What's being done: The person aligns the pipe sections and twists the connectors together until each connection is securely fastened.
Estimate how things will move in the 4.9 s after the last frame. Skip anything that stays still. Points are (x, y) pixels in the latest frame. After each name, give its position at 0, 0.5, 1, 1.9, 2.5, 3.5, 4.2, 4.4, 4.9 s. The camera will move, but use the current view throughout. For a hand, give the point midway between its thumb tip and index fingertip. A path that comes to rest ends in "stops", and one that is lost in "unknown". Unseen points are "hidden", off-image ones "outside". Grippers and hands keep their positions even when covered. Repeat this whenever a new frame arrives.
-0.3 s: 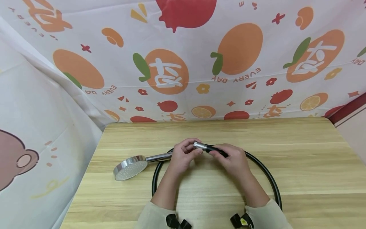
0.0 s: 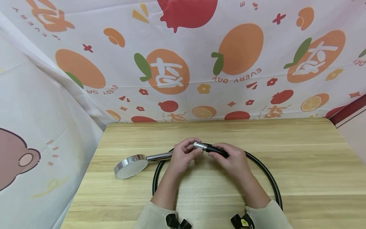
black hose with chrome shower head: (210, 148) (211, 149) (211, 149) (211, 149) (213, 151) (219, 150) (222, 150) (234, 143) (254, 136)
small metal angle valve: (195, 145) (195, 146) (196, 146) (196, 146) (198, 147) (203, 146) (206, 145) (224, 136) (270, 132)
left hand: (192, 146) (192, 147) (193, 147) (193, 147) (195, 149) (201, 149) stops
right hand: (202, 152) (202, 151) (204, 151) (201, 151) (204, 151) (203, 151) (205, 150) (216, 141) (252, 131)

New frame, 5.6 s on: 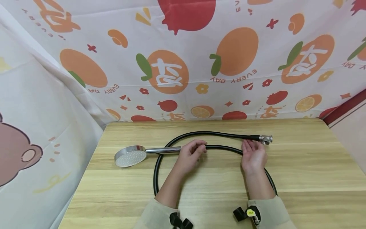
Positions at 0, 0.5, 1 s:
small metal angle valve: (267, 139) (266, 146) (265, 148)
right hand: (247, 139) (262, 140) (272, 141)

